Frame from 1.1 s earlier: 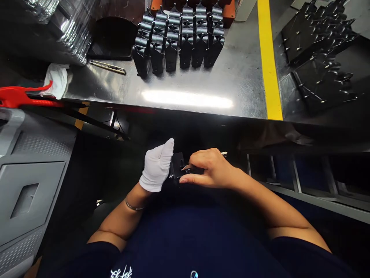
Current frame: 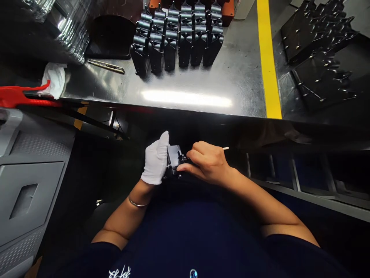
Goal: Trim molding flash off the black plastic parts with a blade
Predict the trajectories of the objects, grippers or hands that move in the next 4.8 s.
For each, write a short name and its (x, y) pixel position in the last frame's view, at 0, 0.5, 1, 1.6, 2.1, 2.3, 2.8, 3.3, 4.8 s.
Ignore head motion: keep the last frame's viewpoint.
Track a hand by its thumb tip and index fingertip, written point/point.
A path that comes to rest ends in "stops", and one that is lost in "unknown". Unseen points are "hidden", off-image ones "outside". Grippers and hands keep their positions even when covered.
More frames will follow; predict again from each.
black molded plastic housing: (174, 162) (175, 163) (171, 163) (173, 166) (173, 166) (173, 166) (178, 162) (181, 166) (227, 33)
slim metal trimming knife: (203, 154) (203, 159) (208, 145) (209, 147) (211, 155) (209, 154) (223, 156) (212, 154) (256, 41)
left hand: (167, 133)/(165, 154) (168, 134)/(165, 155) (168, 132)/(175, 141) (174, 136)/(177, 149) (173, 139)/(176, 150) (175, 141)/(173, 153) (179, 148)/(174, 156) (182, 150)/(177, 159) (185, 138)/(180, 138)
right hand: (177, 169)/(192, 162) (178, 177)/(192, 174) (196, 143)/(192, 148) (193, 146)/(192, 149) (195, 156)/(193, 162) (194, 157)/(194, 163) (209, 163)/(205, 167) (190, 171)/(206, 166) (247, 37)/(251, 26)

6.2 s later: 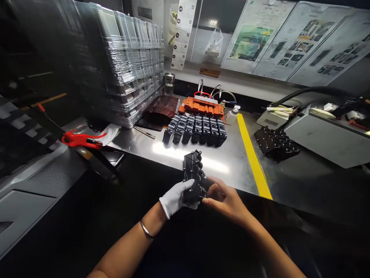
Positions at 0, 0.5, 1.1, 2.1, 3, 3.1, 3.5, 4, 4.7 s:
black molded plastic housing: (195, 178) (186, 190) stops
slim metal trimming knife: (217, 196) (211, 169) (216, 176) (219, 178) (216, 183) (216, 185) (219, 188) (219, 190) (217, 194)
left hand: (194, 177)/(200, 185) (187, 193)/(187, 192) (187, 195)/(187, 189) (186, 194)/(188, 181) stops
right hand: (202, 200)/(201, 178) (207, 161)/(205, 166) (199, 167)/(203, 172) (201, 168)/(204, 174) (200, 180)/(205, 186) (200, 180)/(204, 186) (201, 181)/(203, 186) (202, 181)/(204, 187) (201, 184)/(203, 191)

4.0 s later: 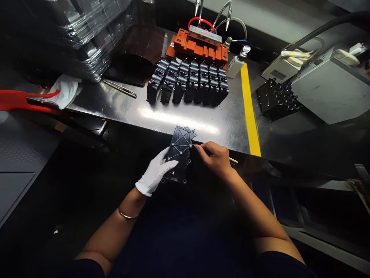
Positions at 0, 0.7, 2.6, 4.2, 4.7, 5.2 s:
black molded plastic housing: (179, 154) (178, 155) hidden hidden (159, 154) (138, 155)
slim metal trimming knife: (215, 153) (212, 157) (180, 185) (189, 167) (189, 178) (179, 177)
right hand: (196, 146)/(198, 151) (196, 149)/(198, 155) (174, 184)/(170, 182) (184, 163)/(181, 165) (174, 176)/(178, 162) (174, 174)/(171, 175)

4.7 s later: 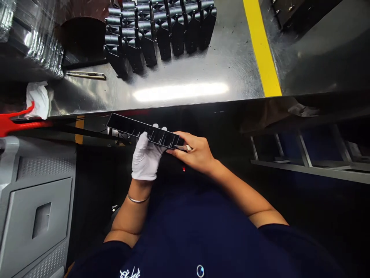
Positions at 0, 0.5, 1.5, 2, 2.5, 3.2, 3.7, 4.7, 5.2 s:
black molded plastic housing: (145, 133) (117, 140) (125, 141) (128, 142) (147, 140) (157, 170) (162, 180) stops
slim metal trimming knife: (187, 148) (177, 150) (178, 151) (190, 137) (191, 154) (209, 123) (221, 128) (220, 128) (224, 126)
left hand: (146, 132)/(149, 133) (143, 132)/(122, 128) unknown
right hand: (169, 150)/(171, 135) (169, 148)/(168, 151) (175, 154)/(171, 151) (184, 138)/(178, 135) (177, 164)/(171, 162) (191, 130)/(187, 128) (201, 150)/(199, 147) (191, 135)/(197, 139) (197, 141)/(208, 142)

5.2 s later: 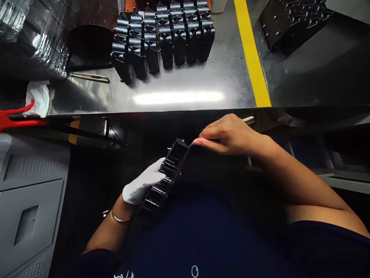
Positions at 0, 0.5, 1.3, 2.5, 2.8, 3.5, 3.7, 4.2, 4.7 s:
black molded plastic housing: (163, 180) (166, 183) (170, 175) (171, 157) (170, 156) (175, 159) (172, 157) (166, 160) (175, 171)
slim metal trimming knife: (221, 132) (221, 135) (201, 138) (210, 147) (209, 148) (212, 149) (207, 153) (212, 147) (209, 159)
left hand: (165, 172)/(176, 166) (170, 178)/(179, 165) (176, 172)/(177, 159) (177, 170)/(158, 149) (177, 170)/(158, 149) (182, 176)/(168, 153) (179, 169)/(167, 150) (169, 168)/(161, 155) (168, 170)/(169, 158)
right hand: (196, 144)/(205, 146) (195, 146)/(206, 148) (182, 135)/(187, 145) (184, 162)/(201, 156) (184, 162)/(198, 155) (184, 167)/(205, 162) (190, 161)/(197, 158) (188, 148)/(194, 153) (193, 165)/(215, 168)

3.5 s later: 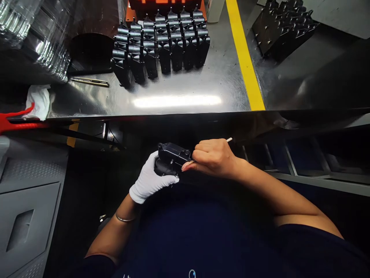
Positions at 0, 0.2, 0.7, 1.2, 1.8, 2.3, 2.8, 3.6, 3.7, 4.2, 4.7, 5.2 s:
black molded plastic housing: (172, 161) (170, 158) (163, 162) (172, 172) (167, 168) (165, 171) (165, 167) (165, 169) (168, 167) (176, 130) (152, 149) (155, 151)
slim metal trimming knife: (208, 151) (203, 154) (208, 149) (205, 160) (198, 150) (191, 149) (194, 146) (197, 152) (201, 148) (210, 136) (187, 145) (185, 149)
left hand: (179, 177)/(166, 155) (176, 170)/(165, 152) (166, 169)/(159, 156) (166, 171)/(166, 160) (160, 177)/(171, 155) (157, 175)/(171, 158) (163, 164)/(172, 154) (161, 167)/(168, 152) (163, 169)/(167, 152) (158, 144)/(155, 138) (150, 148)/(154, 137) (151, 150)/(156, 138)
right hand: (181, 168)/(201, 163) (186, 161)/(193, 159) (185, 150)/(191, 154) (189, 166)/(211, 169) (175, 177)/(195, 161) (174, 183)/(193, 163) (174, 179)/(192, 158) (181, 179)/(203, 162) (185, 169)/(197, 160) (191, 133)/(191, 134) (180, 138)/(178, 143) (177, 147)/(174, 144)

